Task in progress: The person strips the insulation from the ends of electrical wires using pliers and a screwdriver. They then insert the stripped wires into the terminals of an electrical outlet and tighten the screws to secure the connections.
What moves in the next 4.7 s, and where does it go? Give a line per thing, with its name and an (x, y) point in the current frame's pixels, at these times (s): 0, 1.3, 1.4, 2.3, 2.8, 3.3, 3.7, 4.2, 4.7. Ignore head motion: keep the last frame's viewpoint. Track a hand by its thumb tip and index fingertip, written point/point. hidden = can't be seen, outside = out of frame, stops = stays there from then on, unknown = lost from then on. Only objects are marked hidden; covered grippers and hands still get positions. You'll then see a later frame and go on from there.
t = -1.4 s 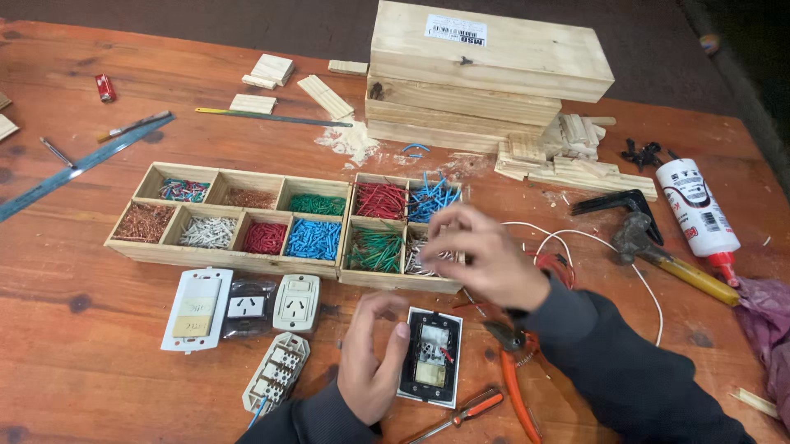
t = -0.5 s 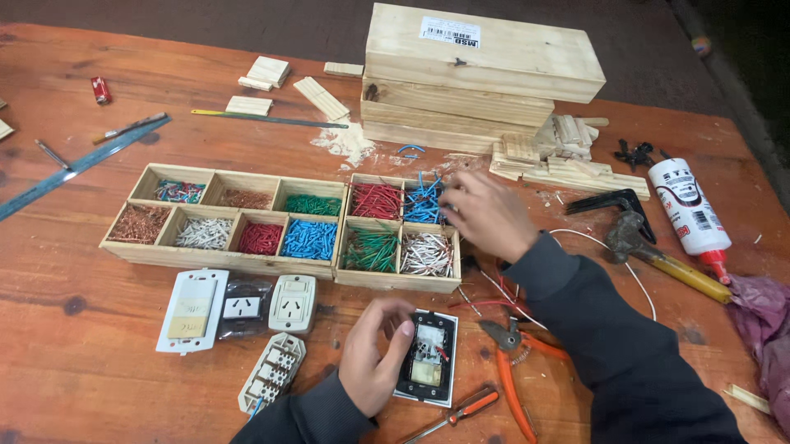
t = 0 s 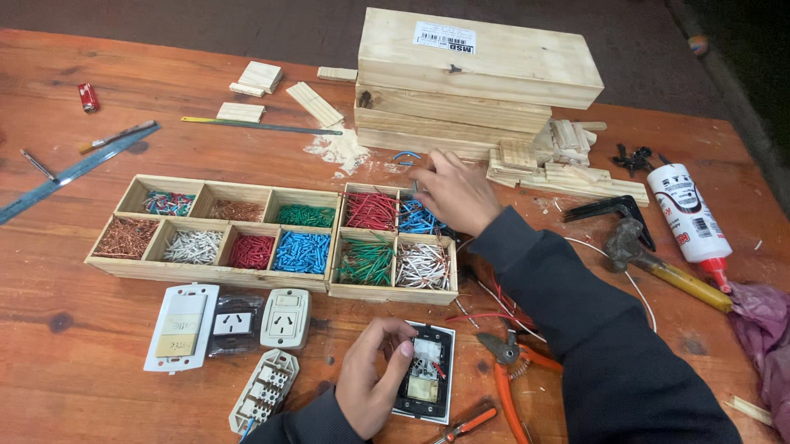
short blue wire: (417, 187) (426, 365) (428, 370) (451, 403) (419, 356) (414, 342) (400, 323) (411, 323) (424, 339)
orange-handled pliers: (512, 363) (512, 363) (512, 363) (512, 363) (510, 378) (517, 366) (514, 371) (467, 377) (464, 378)
left hand: (407, 342)/(411, 336) (437, 379)/(440, 359) (437, 383)/(439, 366) (442, 396)/(446, 393) (406, 359)/(414, 357) (400, 354)/(411, 354) (390, 340)/(392, 330) (401, 337)/(400, 334) (418, 349)/(409, 355)
right hand: (419, 193)/(410, 171) (452, 353)/(454, 345) (453, 366)/(452, 355) (454, 415)/(455, 403) (486, 395)/(502, 345) (536, 423)/(542, 364) (540, 413)/(541, 381) (461, 419)/(476, 401) (455, 417)/(463, 403)

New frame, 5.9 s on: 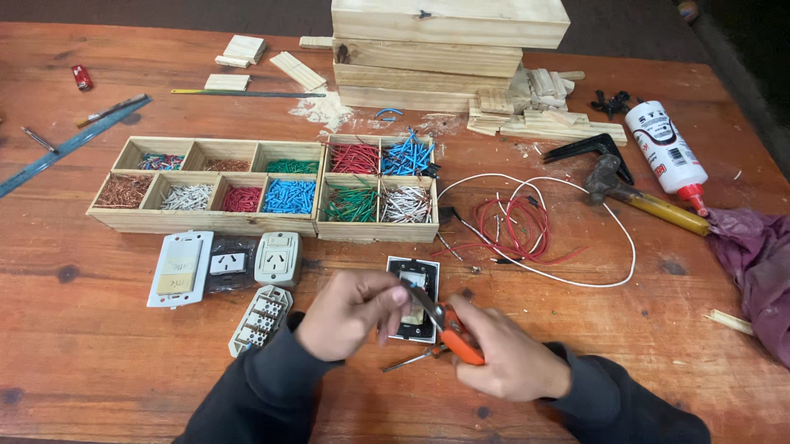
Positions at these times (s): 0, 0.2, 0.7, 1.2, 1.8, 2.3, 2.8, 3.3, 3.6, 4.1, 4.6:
short blue wire: (402, 286) (405, 292) hidden hidden (410, 307) (417, 279) (405, 315) (410, 309) (418, 283) (402, 318) (406, 302)
left hand: (403, 287)/(400, 316) (414, 297)/(409, 327) (404, 282)/(397, 297) (427, 309)/(432, 326) (423, 302)/(420, 329) (420, 294)/(412, 280) (412, 304)/(404, 333) (417, 300)/(410, 326) (422, 297)/(413, 283) (415, 296)/(418, 324) (413, 292)/(412, 281)
right hand: (455, 359)/(456, 336) (462, 365)/(452, 331) (449, 352)/(457, 332) (468, 363)/(457, 322) (467, 357)/(451, 331) (446, 349)/(447, 335) (452, 376)/(439, 351) (460, 382)/(450, 363) (442, 358)/(447, 348) (461, 374)/(440, 346) (452, 360)/(452, 343)

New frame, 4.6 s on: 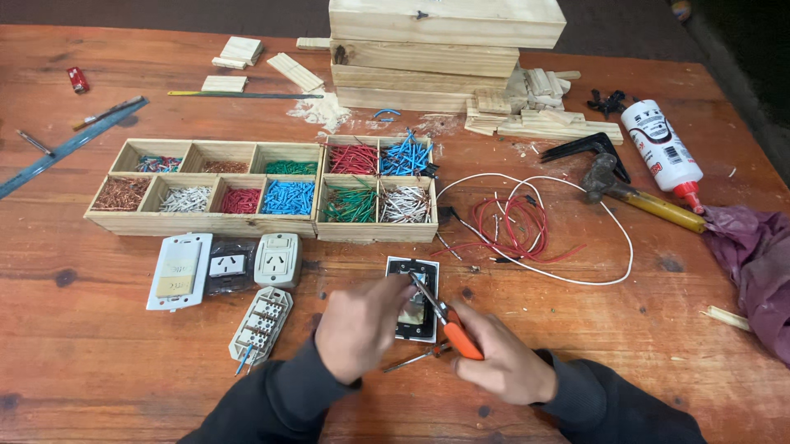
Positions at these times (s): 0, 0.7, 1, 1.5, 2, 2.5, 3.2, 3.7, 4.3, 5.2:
short blue wire: (403, 302) (407, 281) (395, 266) (395, 272) (416, 292) (415, 304) (416, 300) (419, 304) (417, 312) (417, 290)
orange-handled pliers: (451, 324) (479, 288) (486, 285) (487, 288) (501, 268) stops
left hand: (410, 293)/(408, 282) (404, 280)/(417, 299) (392, 271)/(408, 283) (386, 272)/(404, 282) (409, 296)/(414, 302) (410, 304)/(408, 302) (407, 303)/(406, 313) (417, 312)/(412, 332) (398, 316)/(401, 330) (407, 301)/(407, 291)
right hand: (450, 359)/(449, 342) (475, 333)/(467, 312) (485, 315)/(489, 266) (479, 312)/(487, 261) (422, 294)/(420, 286) (425, 306)/(434, 311) (426, 303)/(410, 277) (424, 310)/(426, 292) (423, 310)/(430, 303) (437, 297)/(425, 288)

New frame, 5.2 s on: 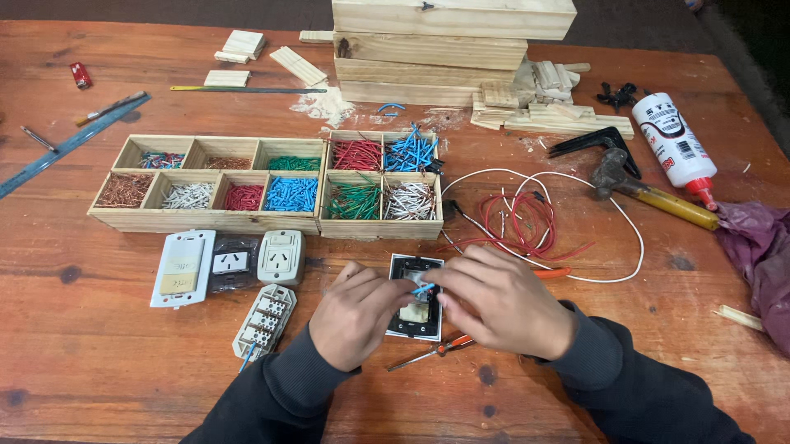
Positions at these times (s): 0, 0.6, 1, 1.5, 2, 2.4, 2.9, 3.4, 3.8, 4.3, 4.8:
short blue wire: (422, 289) (421, 301) (421, 286) (418, 284) (444, 322) (440, 294) (430, 294) (430, 295) (429, 302) (426, 298) (423, 299)
left hand: (412, 300)/(413, 289) (414, 305)/(412, 325) (409, 293)/(411, 308) (397, 280)/(404, 277) (405, 316)/(405, 261) (409, 318)/(399, 273) (425, 327)/(397, 292) (423, 325)/(397, 291) stops
right hand: (443, 296)/(431, 286) (427, 298)/(424, 290) (431, 289)/(418, 273) (428, 282)/(434, 271) (450, 325)/(439, 315) (441, 302)/(434, 290) (433, 296)/(427, 288) (432, 296)/(425, 289) (431, 298)/(420, 295) (429, 306)/(432, 290) (433, 297)/(427, 296)

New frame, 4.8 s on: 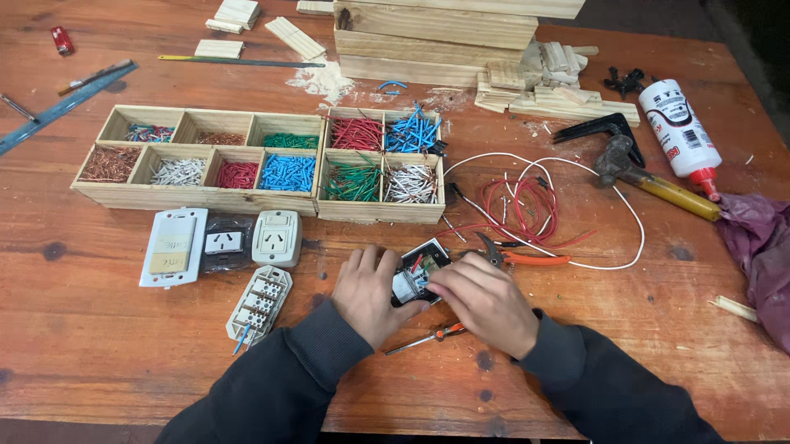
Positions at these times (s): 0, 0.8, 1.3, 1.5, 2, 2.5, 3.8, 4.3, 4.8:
short blue wire: (427, 283) (421, 283) (397, 260) stops
orange-handled screwdriver: (439, 334) (439, 334) (439, 334) (439, 334) (477, 283) (473, 266) (460, 273) stops
black-backed outlet with white plate: (417, 276) (416, 277) (415, 286) (418, 285) (405, 286) (399, 270) stops
left hand: (419, 309)/(397, 270) (421, 310)/(403, 260) (412, 303)/(404, 240) (410, 296)/(422, 244) (413, 296)/(394, 248) (408, 284)/(404, 232) (404, 279)/(398, 234) (402, 280)/(396, 234) (407, 286)/(400, 240)
right hand: (434, 282)/(427, 281) (432, 280)/(425, 278) (458, 291)/(466, 263) (462, 346)/(458, 315) (504, 292)/(490, 276) (505, 274)/(498, 257) (492, 287)/(484, 267) (486, 297)/(491, 267) (497, 288)/(494, 261)

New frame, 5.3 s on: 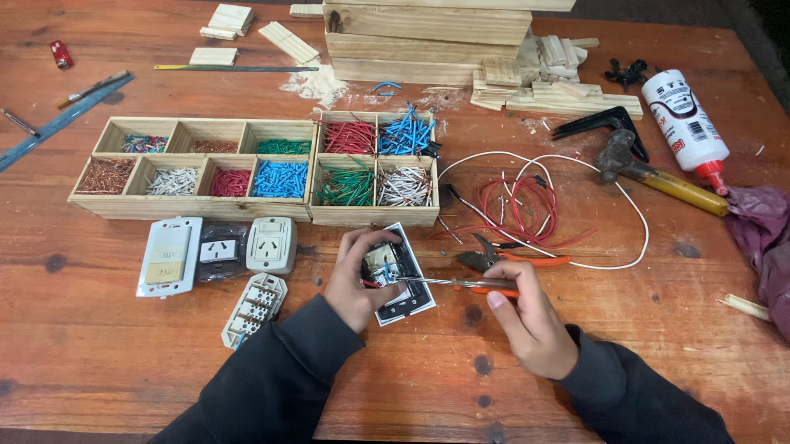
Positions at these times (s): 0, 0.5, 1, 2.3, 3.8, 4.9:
right hand: (497, 295)/(491, 270) (490, 301)/(487, 280) (484, 301)/(484, 279) (489, 299)/(489, 270) (482, 306)/(480, 302) (482, 303)/(489, 276)

